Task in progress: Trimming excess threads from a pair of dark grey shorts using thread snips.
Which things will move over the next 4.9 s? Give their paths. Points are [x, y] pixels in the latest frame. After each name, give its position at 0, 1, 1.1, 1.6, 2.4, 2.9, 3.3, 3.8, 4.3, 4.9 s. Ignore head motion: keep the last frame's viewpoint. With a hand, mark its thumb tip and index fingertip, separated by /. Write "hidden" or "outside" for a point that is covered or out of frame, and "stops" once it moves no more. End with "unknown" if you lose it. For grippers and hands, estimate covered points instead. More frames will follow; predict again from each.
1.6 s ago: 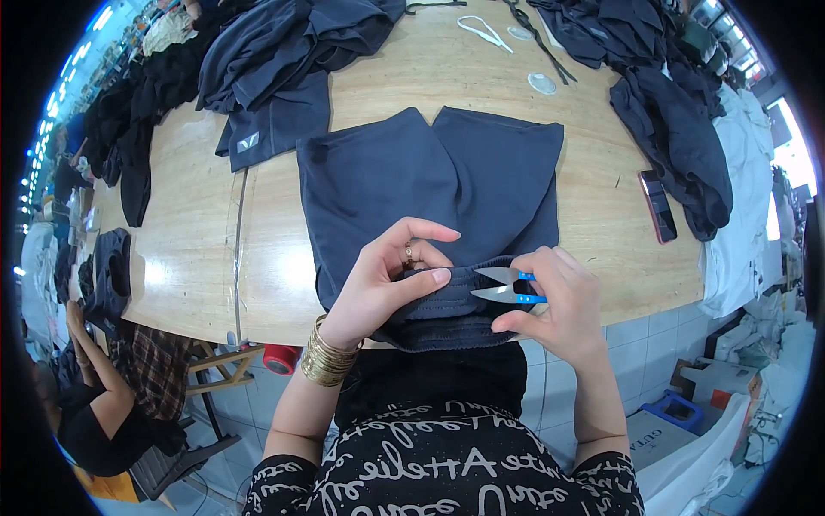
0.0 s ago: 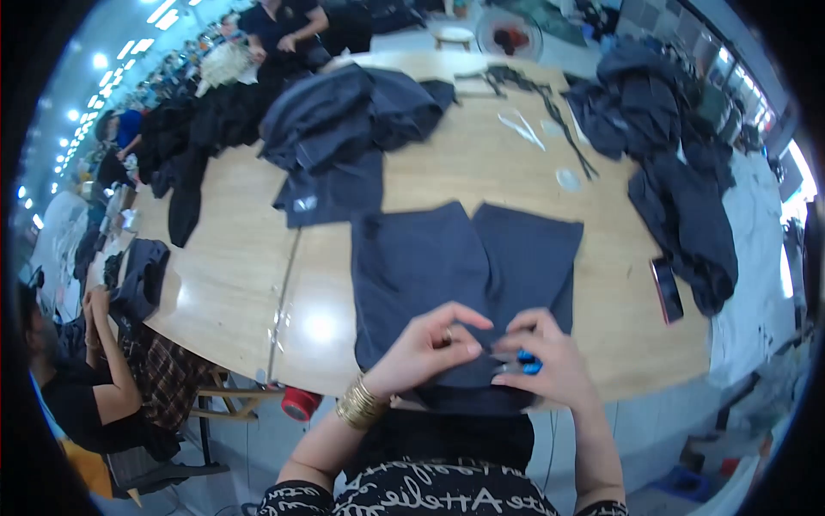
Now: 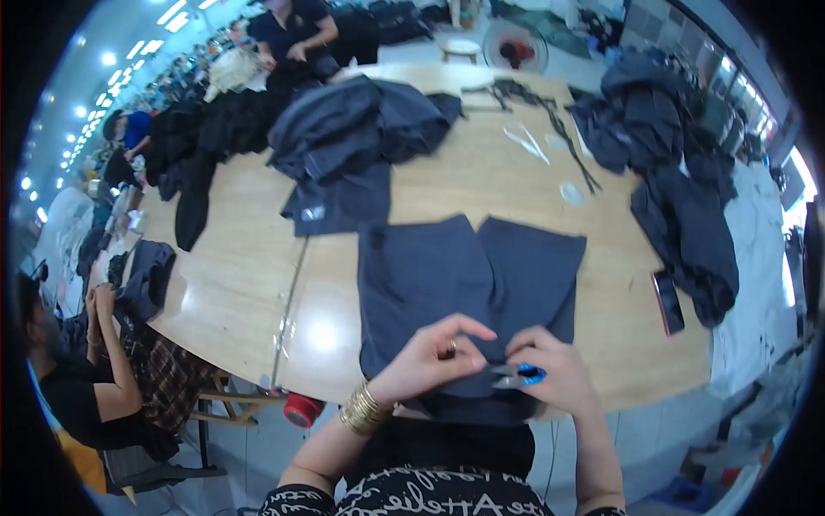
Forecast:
dark grey shorts: [469, 304] [465, 299] [466, 298] [462, 304] [454, 317] [462, 299] [466, 288] [471, 288] [463, 306] [461, 317]
blue-handled thread snips: [521, 375] [485, 387] [499, 373] [526, 383] [526, 402] [556, 325] [573, 303] [553, 342] [570, 357] [549, 366]
left hand: [482, 363]/[489, 333] [438, 338]/[447, 339] [435, 337]/[442, 336] [431, 347]/[441, 331] [392, 385]/[401, 383] [412, 337]/[410, 311] [423, 349]/[436, 340] [414, 341]/[443, 309] [388, 386]/[416, 325] [411, 413]/[432, 343]
right hand: [507, 382]/[514, 364] [486, 375]/[484, 359] [503, 365]/[499, 348] [525, 371]/[521, 354] [517, 397]/[518, 386] [540, 319]/[551, 306] [560, 302]/[563, 296] [570, 347]/[543, 307] [572, 359]/[557, 314] [533, 370]/[548, 333]

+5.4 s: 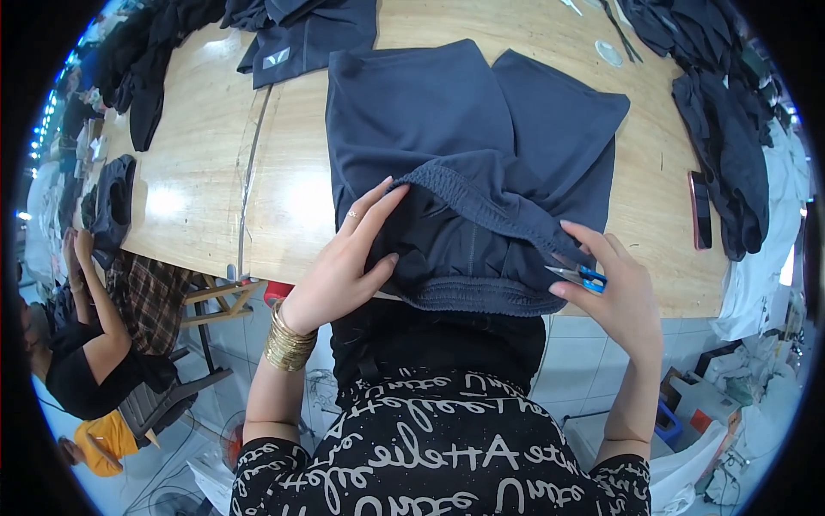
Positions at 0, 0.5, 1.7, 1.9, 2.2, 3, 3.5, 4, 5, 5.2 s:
dark grey shorts: [470, 168] [487, 172] [740, 148] [761, 127] hidden hidden hidden hidden hidden hidden
dark grey shorts: outside outside outside outside outside outside outside [388, 147] [411, 81] [461, 123]
blue-handled thread snips: [581, 275] [608, 231] [791, 169] hidden [790, 231] outside hidden outside [643, 70] [724, 93]
left hand: [382, 256]/[407, 191] [318, 197]/[302, 154] [312, 184]/[300, 160] [308, 184]/[296, 162] [313, 182]/[301, 162] [288, 141]/[265, 125] [298, 133]/[276, 118] [426, 53]/outside [169, 56]/outside [272, 115]/[286, 66]
right hand: [557, 285]/[574, 228] [584, 222]/[578, 218] unknown

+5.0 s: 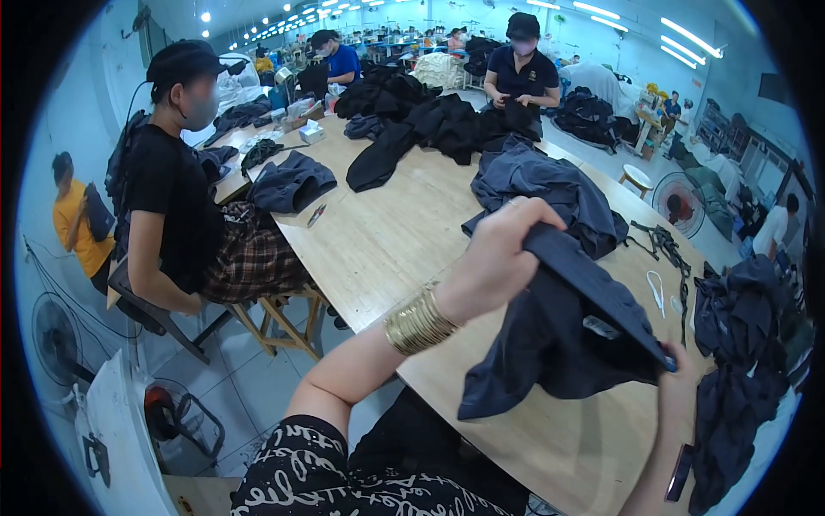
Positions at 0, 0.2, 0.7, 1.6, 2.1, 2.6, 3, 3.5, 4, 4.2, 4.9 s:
dark grey shorts: [567, 329] [577, 360] [584, 431] [624, 298] [564, 352] [560, 344] [560, 344] [560, 344] [560, 347] [564, 345] [568, 346]
blue-handled thread snips: [669, 361] [701, 371] [661, 382] [714, 366] [613, 428] [578, 424] [607, 450] [615, 455] [537, 430] [530, 417] [530, 418]
left hand: [529, 245]/[555, 227] [513, 300]/[539, 287] [602, 365]/[628, 346] [548, 268]/[569, 252] [526, 374]/[539, 356] [464, 327]/[470, 311] [453, 331]/[465, 325] [470, 354]/[483, 350] [477, 395]/[475, 411] [488, 395]/[483, 411] [494, 398]/[488, 412]
right hand: [662, 362]/[664, 347] [685, 370]/[684, 358] [661, 383]/[670, 350] [710, 361]/[717, 352] [594, 429]/[607, 411] [584, 427]/[589, 406] [603, 444]/[611, 429] [611, 448]/[616, 439] [525, 428]/[537, 412] stops

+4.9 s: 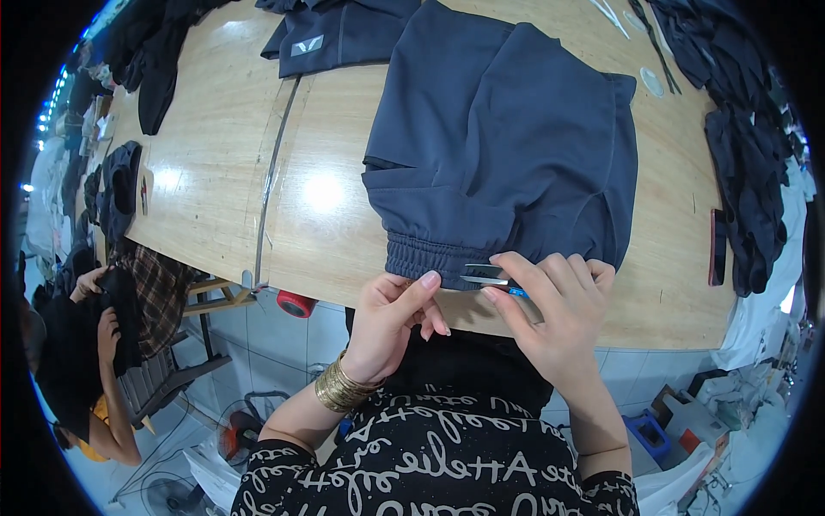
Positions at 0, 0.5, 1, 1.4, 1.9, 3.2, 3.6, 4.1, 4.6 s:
dark grey shorts: [503, 155] [502, 157] [519, 161] [527, 165] [530, 166] [470, 175] [411, 180] [425, 193] [443, 188]
blue-handled thread snips: [500, 281] [531, 307] [546, 280] [522, 312] [519, 309] [487, 306] [486, 303] [497, 268] [505, 289]
left hand: [427, 271]/[433, 292] [433, 275]/[442, 298] [453, 277]/[459, 296] [453, 280]/[460, 292] [454, 282]/[459, 294] [415, 291]/[426, 297] [404, 290]/[418, 293] [446, 270]/[459, 265] [437, 269]/[451, 276]
right hand: [494, 289]/[506, 263] [480, 308]/[486, 273] [509, 269]/[515, 255] [488, 329]/[523, 308] [487, 327]/[524, 308] [453, 324]/[487, 305] [436, 305]/[444, 277] [469, 256]/[479, 260] [468, 270]/[468, 268]

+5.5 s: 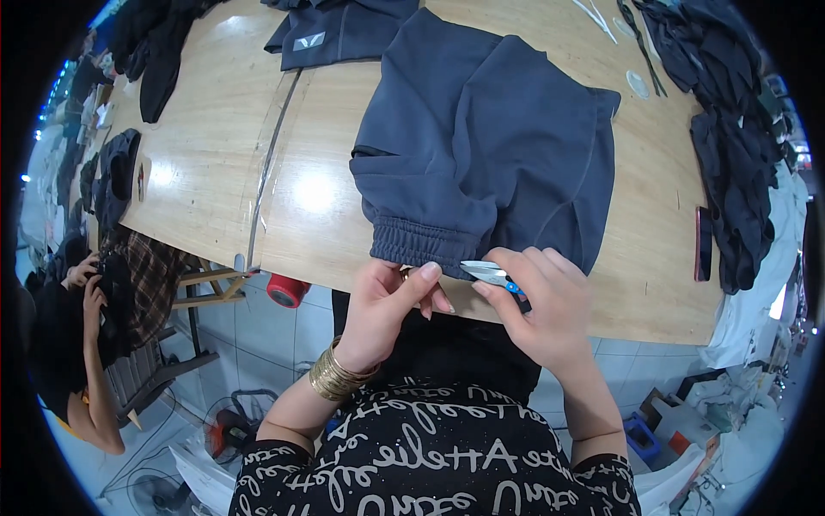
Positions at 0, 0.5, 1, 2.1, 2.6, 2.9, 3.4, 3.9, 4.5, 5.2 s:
dark grey shorts: [487, 148] [488, 150] [489, 152] [489, 150] [492, 160] [497, 156] [487, 166] [501, 166] [509, 195] [528, 185]
blue-handled thread snips: [498, 277] [496, 279] [496, 284] [505, 279] [522, 268] [501, 295] [584, 253] [600, 230] [587, 219] [604, 272]
right hand: [485, 283]/[499, 260] [484, 286]/[498, 264] [483, 292]/[499, 269] [486, 291]/[505, 259] [478, 269]/[491, 229] [480, 274]/[486, 236] [539, 249]/[546, 242] [556, 236]/[566, 230] [554, 227]/[554, 220] [583, 246]/[587, 249]

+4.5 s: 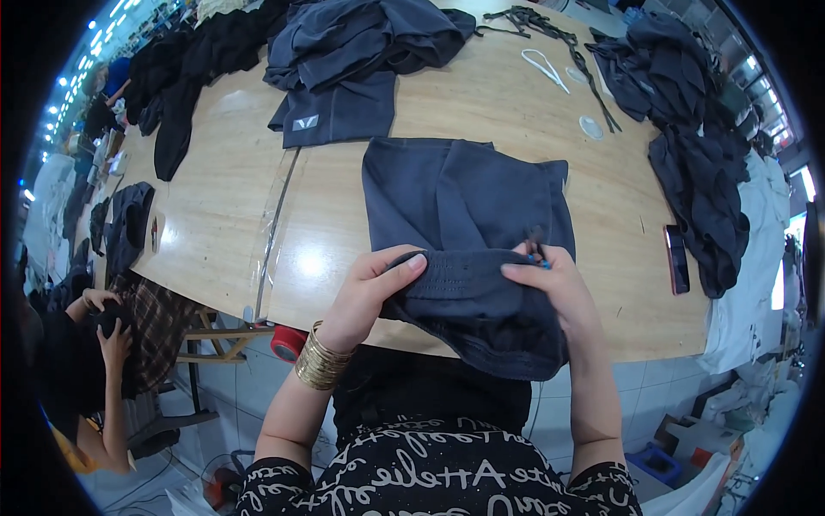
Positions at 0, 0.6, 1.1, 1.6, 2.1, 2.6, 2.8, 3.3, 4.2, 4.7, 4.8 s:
dark grey shorts: [467, 245] [484, 236] [491, 232] [491, 234] [486, 235] stops
blue-handled thread snips: [538, 255] [559, 297] [562, 306] [524, 304] [507, 302] [510, 299] [506, 302] [518, 310] [508, 305] [506, 301] [522, 304]
left hand: [420, 258]/[437, 265] [466, 283]/[476, 284] [467, 284]/[480, 286] [473, 289]/[473, 293] [477, 292]/[480, 297] [475, 294]/[476, 300] [476, 293]/[477, 299] [471, 285]/[477, 290] [474, 285]/[479, 292] [472, 281]/[477, 290] [471, 278]/[474, 289]
right hand: [509, 266]/[509, 261] [538, 279]/[540, 280] [521, 301]/[533, 270] [507, 317]/[523, 279] [503, 317]/[513, 288] [508, 313]/[518, 290] [507, 312]/[516, 292] [511, 318]/[520, 293] [505, 314]/[514, 292] [506, 311]/[516, 292] [510, 309]/[523, 290]

